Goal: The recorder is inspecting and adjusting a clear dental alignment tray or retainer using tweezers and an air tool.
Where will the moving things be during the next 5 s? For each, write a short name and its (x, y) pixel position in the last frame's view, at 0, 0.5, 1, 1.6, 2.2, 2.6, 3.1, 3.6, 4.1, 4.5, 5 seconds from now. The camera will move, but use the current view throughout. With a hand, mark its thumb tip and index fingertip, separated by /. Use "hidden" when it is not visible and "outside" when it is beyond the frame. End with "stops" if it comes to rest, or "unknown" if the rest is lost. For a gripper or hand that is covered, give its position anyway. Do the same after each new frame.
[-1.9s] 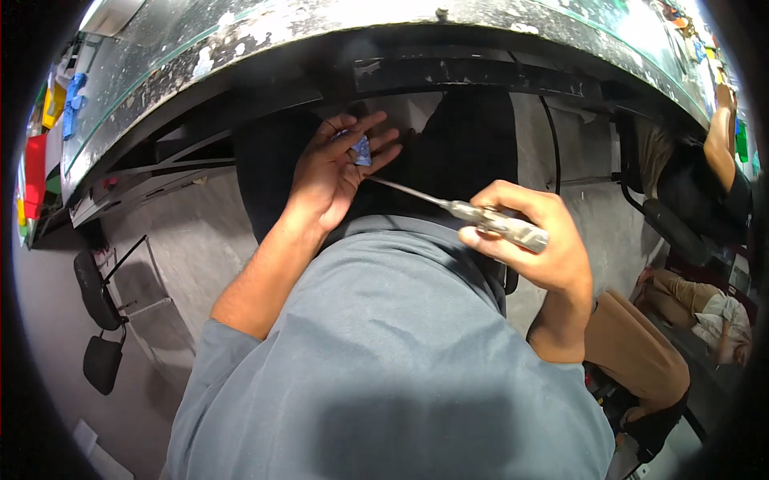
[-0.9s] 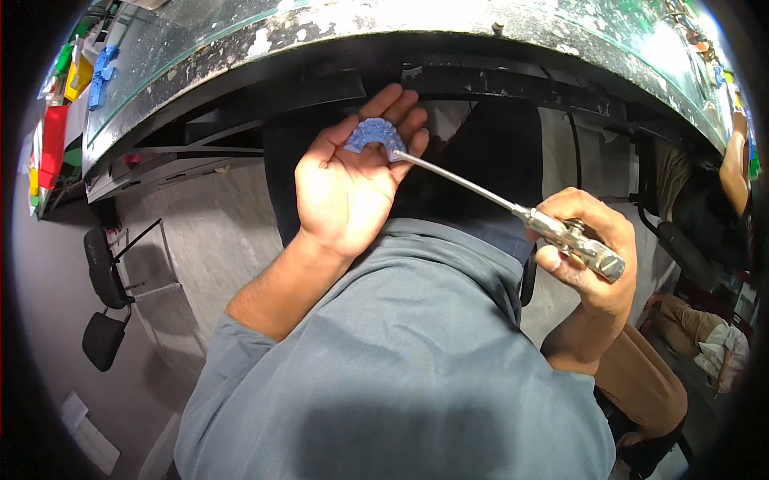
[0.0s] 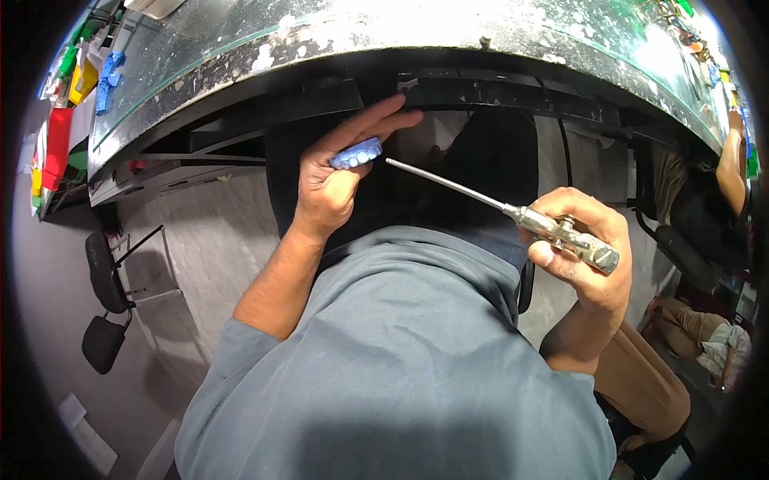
metal air blow gun: (553, 232) (552, 239) (511, 296) (398, 276) (538, 225) (564, 246) (554, 238) (555, 204) (502, 193) (502, 190) (477, 230)
light blue dental model with wide arch: (357, 154) (366, 149) (392, 136) (366, 148) (333, 164) (321, 165) (309, 136) (129, 116) (112, 102) stops
left hand: (367, 165)/(393, 99) (362, 160)/(396, 137) (407, 143)/(419, 121) (394, 166)/(395, 144) (298, 121)/(368, 117) (263, 122)/(324, 136) (265, 115)/(326, 101) (143, 145)/(184, 65) (116, 98)/(121, 84) unknown
right hand: (528, 257)/(532, 219) (532, 266)/(535, 230) (485, 320)/(485, 280) (390, 295)/(387, 263) (506, 254)/(513, 205) (531, 279)/(540, 232) (529, 265)/(534, 217) (531, 217)/(535, 189) (482, 196)/(488, 180) (484, 194)/(489, 178) (471, 250)/(473, 190)

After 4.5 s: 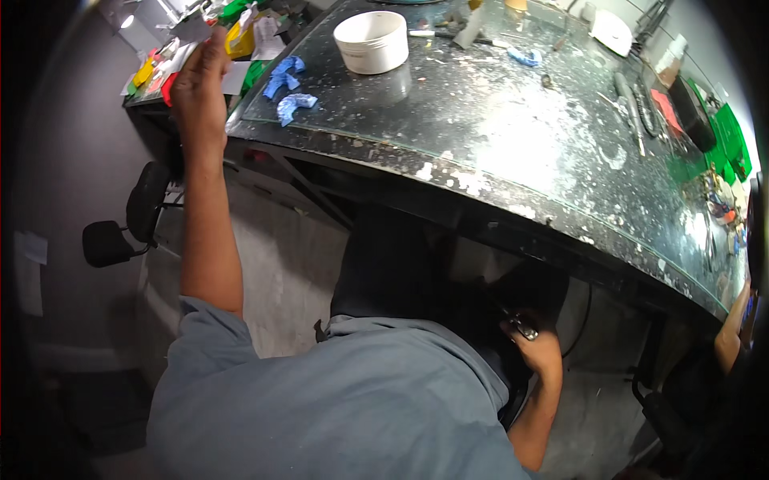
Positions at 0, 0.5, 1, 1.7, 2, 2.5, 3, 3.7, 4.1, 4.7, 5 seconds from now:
metal air blow gun: (521, 325) (490, 350) (497, 353) (501, 352) (501, 352) (501, 352) (501, 352) (502, 331) (503, 323) (503, 323) (522, 324)
light blue dental model with narrow arch: (523, 56) (523, 56) (521, 56) (518, 55) (517, 17) (468, 276) (449, 266) (440, 253) (443, 254) (443, 259) (446, 265)
clear dental aligner tray: hidden (686, 219) (686, 219) (686, 219) (672, 203) (612, 282) hidden hidden hidden hidden hidden
left hand: (219, 36)/(234, 54) (558, 51)/(564, 39) (629, 84)/(612, 69) (520, 55)/(512, 41) (508, 13)/(504, 11) (473, 251)/(502, 249) (461, 240)/(487, 251) (450, 231)/(457, 237) (455, 234)/(467, 239) (448, 229)/(471, 254) (458, 234)/(467, 265)
right hand: (506, 324)/(515, 313) (480, 362)/(499, 319) (498, 343)/(515, 317) (693, 234)/(692, 230) (680, 203)/(685, 202) (633, 276)/(641, 252) (529, 359)/(525, 321) (487, 330)/(502, 318) (484, 319)/(498, 312) (485, 328)/(500, 318) (503, 326)/(515, 319)

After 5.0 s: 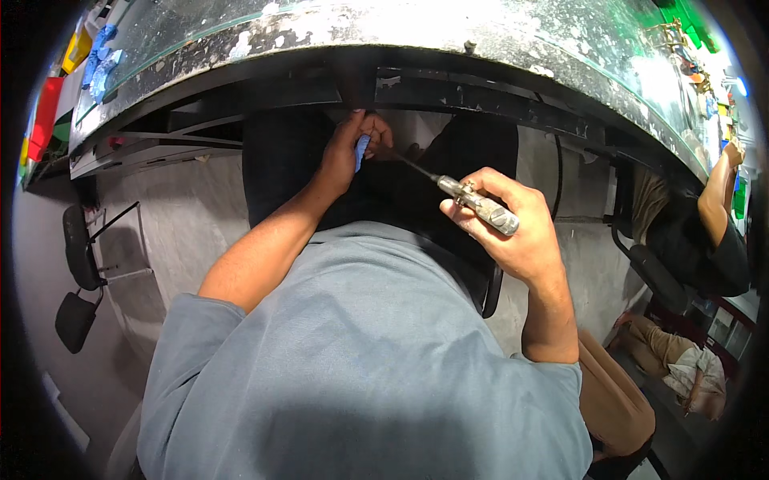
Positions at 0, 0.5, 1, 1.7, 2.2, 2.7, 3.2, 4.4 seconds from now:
metal air blow gun: (473, 202) (465, 247) (475, 196) (414, 240) (582, 240) (639, 188) (624, 170) (624, 170)
light blue dental model with narrow arch: (361, 149) (366, 143) (366, 156) (339, 170) (351, 166) (370, 187) (375, 150) (352, 119)
clear dental aligner tray: hidden hidden (630, 68) (630, 68) (630, 68) (630, 68) (630, 68) (367, 100)
left hand: (360, 109)/(385, 140) (367, 135)/(390, 122) (372, 142)/(397, 144) (342, 152)/(364, 162) (362, 153)/(372, 152) (383, 163)/(390, 183) (365, 127)/(390, 138) (274, 72)/(410, 75)
right hand: (449, 210)/(463, 197) (462, 274)/(461, 211) (452, 222)/(465, 172) (432, 248)/(422, 213) (566, 253)/(563, 249) (637, 192)/(621, 181) (632, 188)/(641, 186) (395, 104)/(403, 81)

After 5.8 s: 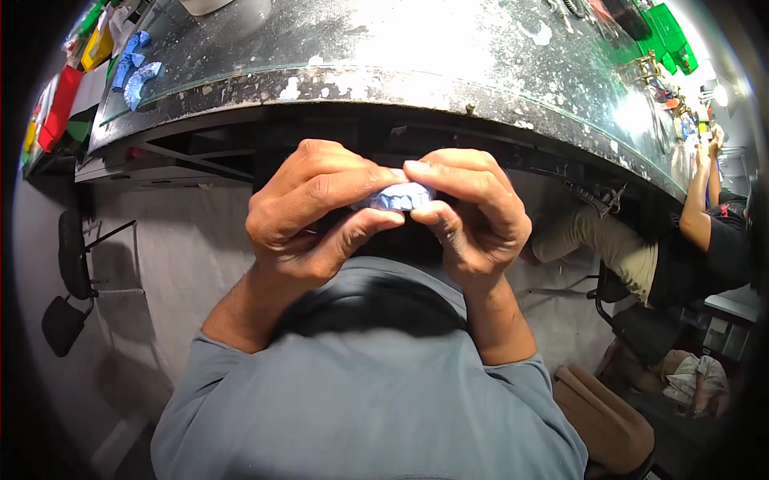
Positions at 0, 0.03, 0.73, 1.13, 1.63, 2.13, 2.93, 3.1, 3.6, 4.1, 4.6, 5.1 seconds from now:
light blue dental model with narrow arch: (396, 199) (397, 200) (393, 158) (379, 162) (105, 110) (124, 108) hidden hidden hidden hidden hidden hidden
clear dental aligner tray: (398, 194) (398, 196) (391, 153) (384, 158) (98, 110) (123, 107) hidden hidden hidden hidden hidden hidden
left hand: (397, 218)/(391, 175) (399, 221)/(392, 180) (352, 149)/(382, 173) (352, 158)/(369, 172) (82, 113)/(99, 96) (143, 86)/(130, 93) unknown
right hand: (406, 212)/(417, 164) (407, 215)/(419, 169) (418, 157)/(418, 173) (402, 153)/(399, 181) (370, 304)/(349, 282) (438, 229)/(443, 213) (379, 246)/(372, 225) (360, 235)/(354, 219) (369, 219)/(358, 204) (355, 220)/(354, 195) (357, 180)/(361, 177) (335, 254)/(334, 245)

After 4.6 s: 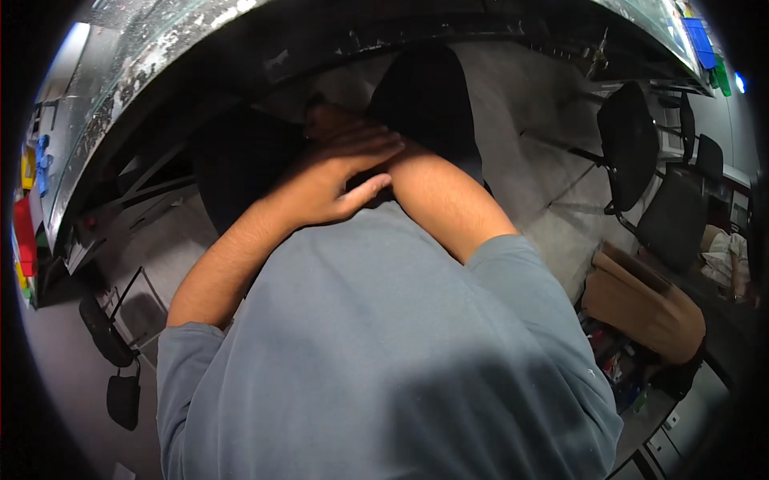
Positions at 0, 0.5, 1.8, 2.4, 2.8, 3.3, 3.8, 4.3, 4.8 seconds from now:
left hand: (390, 176)/(398, 143) (364, 222)/(368, 207) (386, 242)/(407, 222) (355, 246)/(338, 212) (338, 184)/(343, 150) (503, 151)/(526, 83) unknown
right hand: (308, 126)/(313, 120) (299, 213)/(298, 204) (293, 226)/(295, 220) (286, 232)/(289, 228) (286, 227)/(292, 224) (266, 226)/(273, 221) (112, 291)/(131, 258) unknown

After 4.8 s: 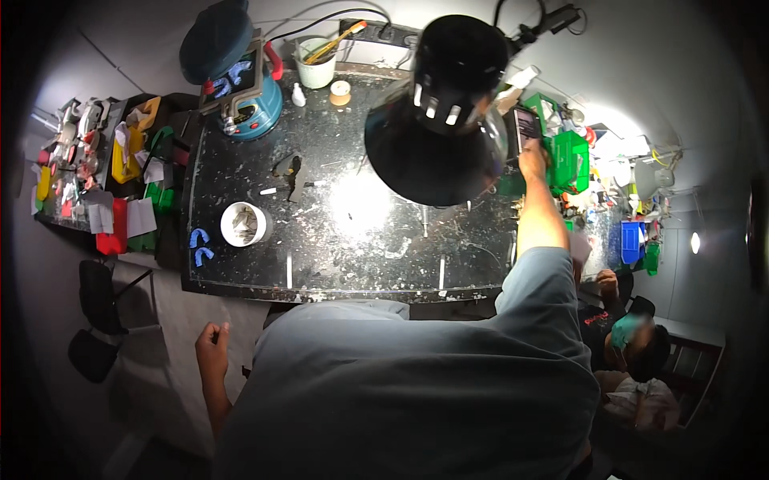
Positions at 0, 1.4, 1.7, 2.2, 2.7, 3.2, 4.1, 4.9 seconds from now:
darker blue dental model: (198, 238) (204, 243) (205, 247) (207, 265) (210, 279) (209, 275) (203, 261) (203, 268)
darker blue dental model: (202, 254) (210, 251) (212, 260) (220, 280) (229, 284) (224, 278) (246, 261) (278, 274)
left hand: (223, 321)/(217, 339) (215, 249)/(204, 231) (217, 251)/(208, 235) (223, 266)/(221, 256) (204, 260)/(235, 258) (203, 257)/(233, 251) (196, 253)/(220, 237) (226, 278)/(208, 246)
right hand: (532, 137)/(536, 132) (365, 263)/(372, 272) (345, 263)/(353, 269) (264, 261)/(269, 258) (249, 269)/(249, 260) (249, 272)/(253, 262) (269, 254)/(265, 239) (285, 242)/(272, 241)

